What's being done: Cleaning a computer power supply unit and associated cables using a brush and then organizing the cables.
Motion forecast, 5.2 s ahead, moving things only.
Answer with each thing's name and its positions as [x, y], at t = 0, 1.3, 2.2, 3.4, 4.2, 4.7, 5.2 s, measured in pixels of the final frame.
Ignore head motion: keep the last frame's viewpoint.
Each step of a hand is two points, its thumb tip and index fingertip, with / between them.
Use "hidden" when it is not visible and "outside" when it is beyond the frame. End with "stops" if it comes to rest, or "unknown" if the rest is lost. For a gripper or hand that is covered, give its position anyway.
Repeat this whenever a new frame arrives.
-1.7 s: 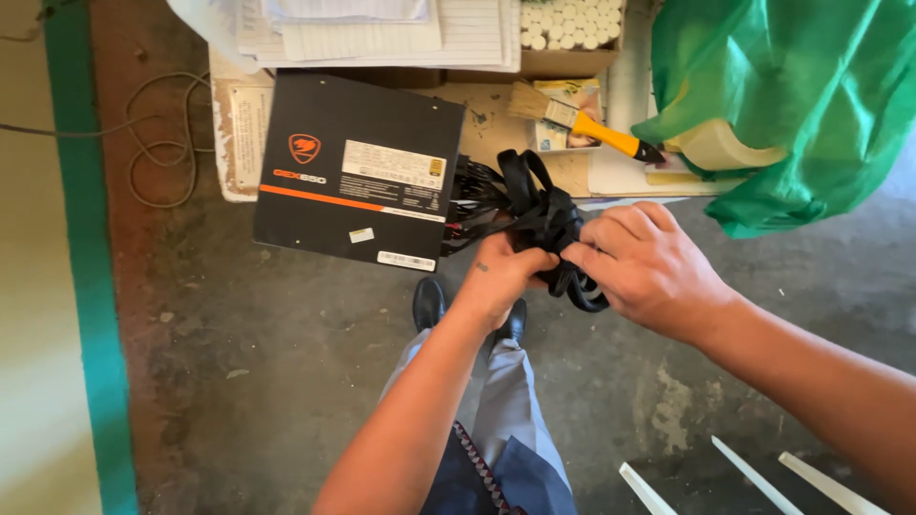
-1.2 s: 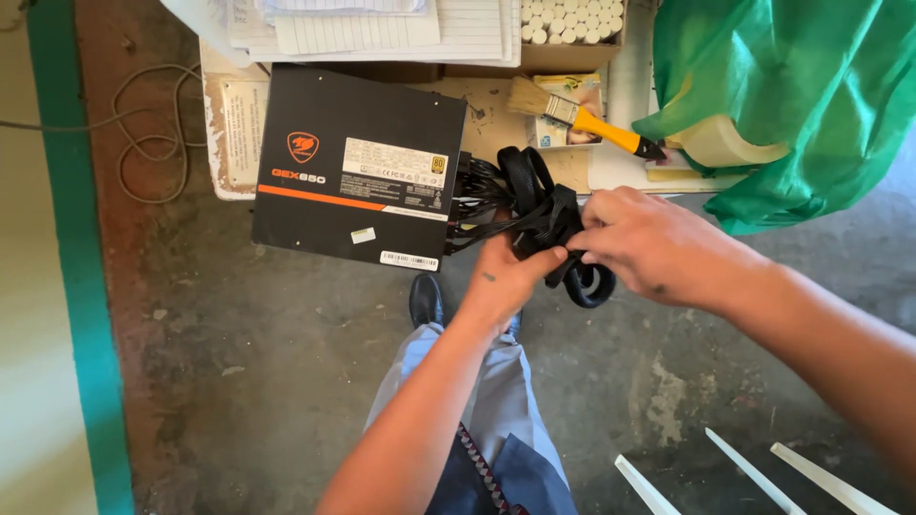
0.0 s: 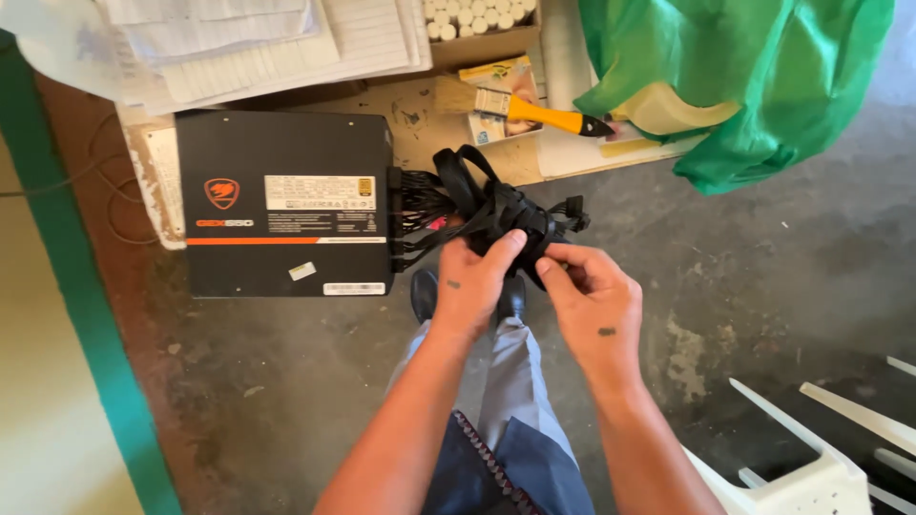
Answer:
black power supply unit with bundled cables: [298, 203] [298, 202] [301, 198] [304, 197] [324, 202] [328, 203] [345, 327]
left hand: [518, 236]/[522, 223] [534, 239]/[525, 219] [506, 237]/[519, 217] [509, 248]/[478, 209] [500, 277]/[502, 254] [341, 314]/[360, 257] [328, 397]/[331, 344]
right hand: [546, 262]/[551, 250] [555, 229]/[566, 235] [556, 225]/[567, 219] [527, 244]/[541, 160] [358, 247]/[387, 104] [356, 171]/[404, 123] [468, 295]/[449, 269]

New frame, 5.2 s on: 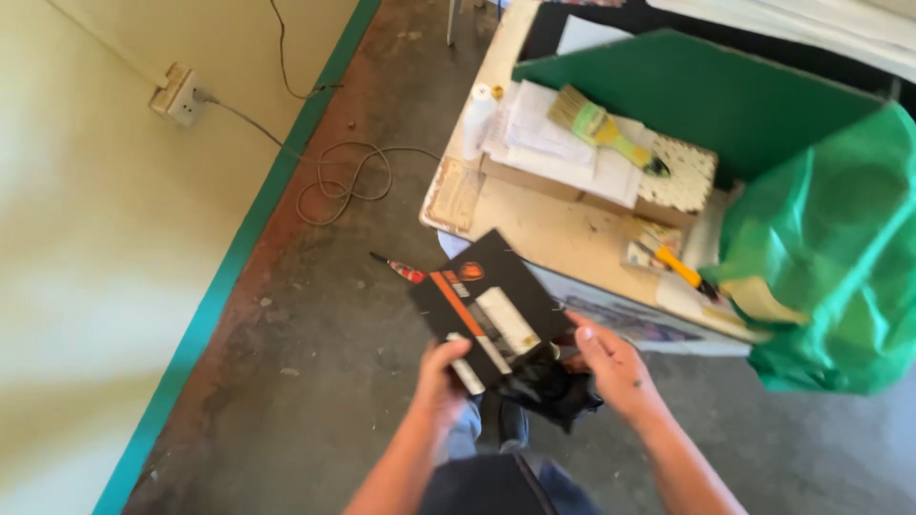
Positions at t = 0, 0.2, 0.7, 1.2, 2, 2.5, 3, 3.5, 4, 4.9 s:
black power supply unit with bundled cables: [491, 312] [422, 356] [306, 494] [254, 508] [99, 470] [73, 388] [25, 244] [20, 180] outside outside
small paintbrush with orange-yellow handle: [670, 259] [670, 259] [661, 246] [652, 347] outside outside outside outside outside outside
left hand: [463, 343]/[468, 321] [389, 399]/[410, 368] outside/[289, 496] outside/[247, 506] outside/[79, 481] [85, 436]/[35, 397] [16, 304]/outside outside outside outside
right hand: [582, 333]/[569, 318] [662, 321]/[662, 304] [672, 266]/[670, 248] [674, 367]/[666, 350] outside/[124, 497] outside outside outside outside outside

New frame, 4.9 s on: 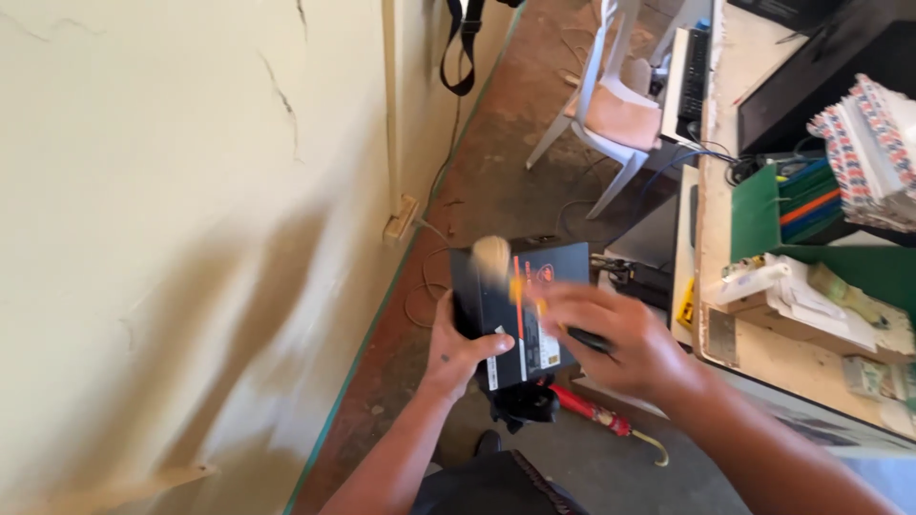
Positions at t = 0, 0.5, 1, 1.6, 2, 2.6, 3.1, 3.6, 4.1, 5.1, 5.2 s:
black power supply unit with bundled cables: [524, 312] [515, 292] [516, 282] [569, 295] [575, 275] [558, 241] [585, 247] [594, 262] [577, 239] [665, 239] [658, 232]
small paintbrush with orange-yellow handle: [527, 293] [576, 326] [725, 288] [723, 231] [743, 167] [731, 316] [834, 325] [816, 236] [689, 338] [833, 377] [854, 431]
left hand: [507, 342]/[476, 286] [505, 320]/[471, 287] [471, 302]/[495, 283] [508, 292]/[546, 281] [517, 283]/[552, 265] [498, 270]/[548, 282] [521, 265]/[572, 259] [536, 271]/[588, 256] [537, 268]/[574, 246] [626, 275]/[699, 262] [662, 279]/[719, 280]
right hand: [558, 327]/[554, 313] [631, 314]/[624, 314] [768, 288]/[762, 277] [754, 184]/[744, 184] [750, 174]/[738, 179] [754, 364]/[773, 357] [879, 362]/[899, 357] [833, 289]/[837, 279] [723, 357]/[720, 336] [910, 410]/[912, 394] outside

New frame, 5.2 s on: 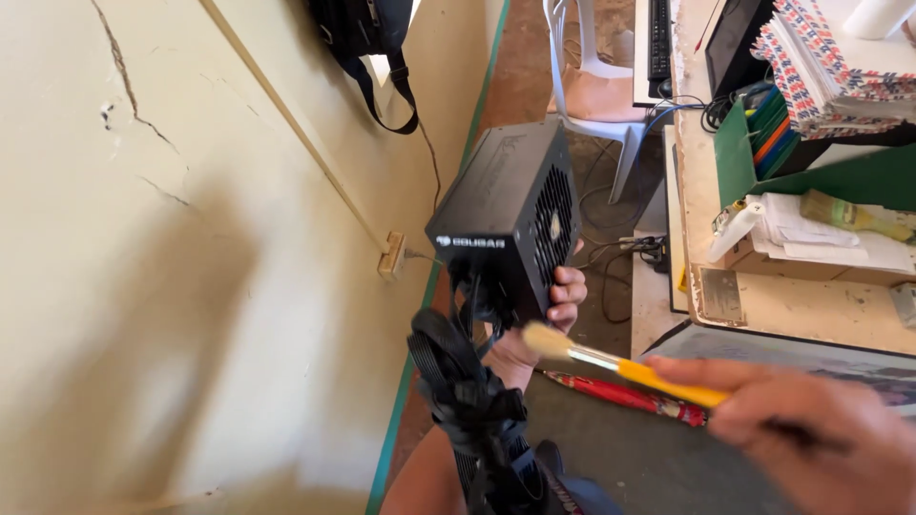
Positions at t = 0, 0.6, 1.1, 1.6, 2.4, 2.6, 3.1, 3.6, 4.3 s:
black power supply unit with bundled cables: [507, 222] [506, 206] [496, 212] [479, 230] [500, 241] [502, 253] [484, 237] [474, 239] [511, 215]
small paintbrush with orange-yellow handle: [644, 375] [557, 360] [557, 350] [652, 250] [652, 56] [522, 135] [742, 181] [819, 514] [622, 328]
left hand: [524, 263]/[578, 251] [530, 247]/[577, 224] [522, 246]/[570, 228] [518, 269]/[580, 235] [502, 272]/[563, 254] [484, 274]/[553, 258] [423, 265]/[457, 244] [423, 271]/[453, 253] [473, 222]/[493, 221]
right hand: [730, 396]/[726, 384] [591, 406]/[578, 381] [595, 388]/[589, 370] [690, 266]/[692, 256] [648, 53]/[669, 23] [550, 88]/[550, 55] [769, 135]/[788, 128] [796, 451]/[801, 478] [600, 297]/[597, 296]

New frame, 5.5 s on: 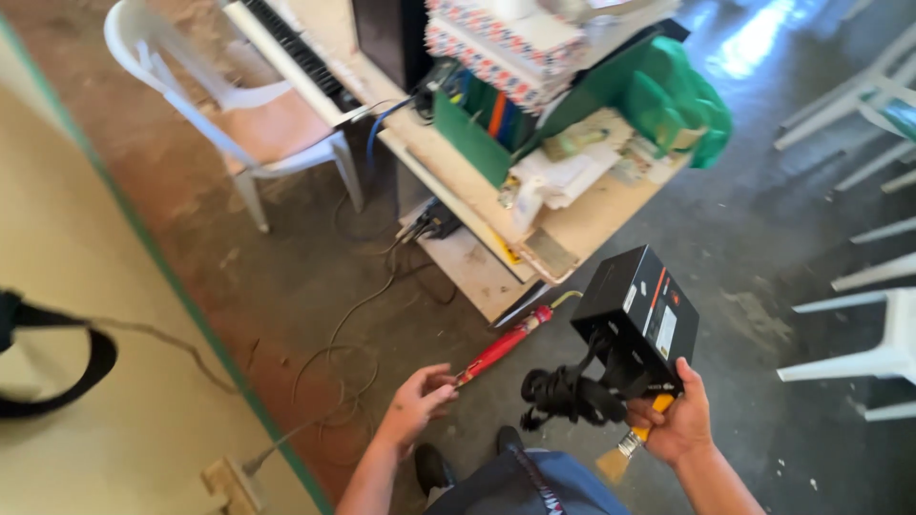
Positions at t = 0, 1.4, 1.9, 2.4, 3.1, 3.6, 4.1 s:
black power supply unit with bundled cables: [637, 320] [607, 222] [598, 232] stops
small paintbrush with orange-yellow handle: [641, 429] [601, 304] [621, 314] [673, 180] [620, 215] [619, 207] [619, 207]
left hand: [444, 380]/[451, 389] [555, 301]/[530, 283] [527, 299]/[491, 262] [439, 423]/[425, 415] [435, 441]/[411, 448] [445, 501]/[425, 504] [413, 501]/[406, 505]
right hand: [682, 362]/[644, 366] [620, 243]/[610, 257] [633, 250]/[615, 274] [687, 188]/[687, 187] [625, 181]/[623, 170] [584, 145]/[577, 132] [628, 207]/[625, 202]

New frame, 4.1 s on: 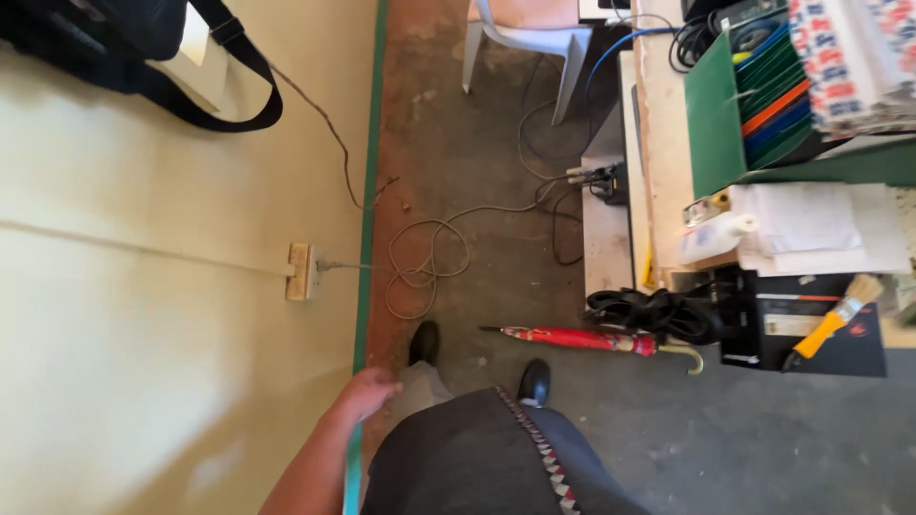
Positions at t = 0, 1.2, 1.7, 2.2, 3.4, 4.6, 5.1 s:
wide paintbrush with green-stained handle: hidden hidden [531, 421] [506, 298] [523, 137] [484, 134] [470, 138]
grey extension cord with plug: [426, 260] [427, 258] [420, 228] [437, 177] [459, 187] [428, 192] [428, 192]
left hand: [399, 386]/[393, 383] [348, 268]/[361, 273] [425, 165]/[433, 172] outside [526, 143]/[529, 150] [489, 140]/[492, 146] [477, 142]/[479, 144]

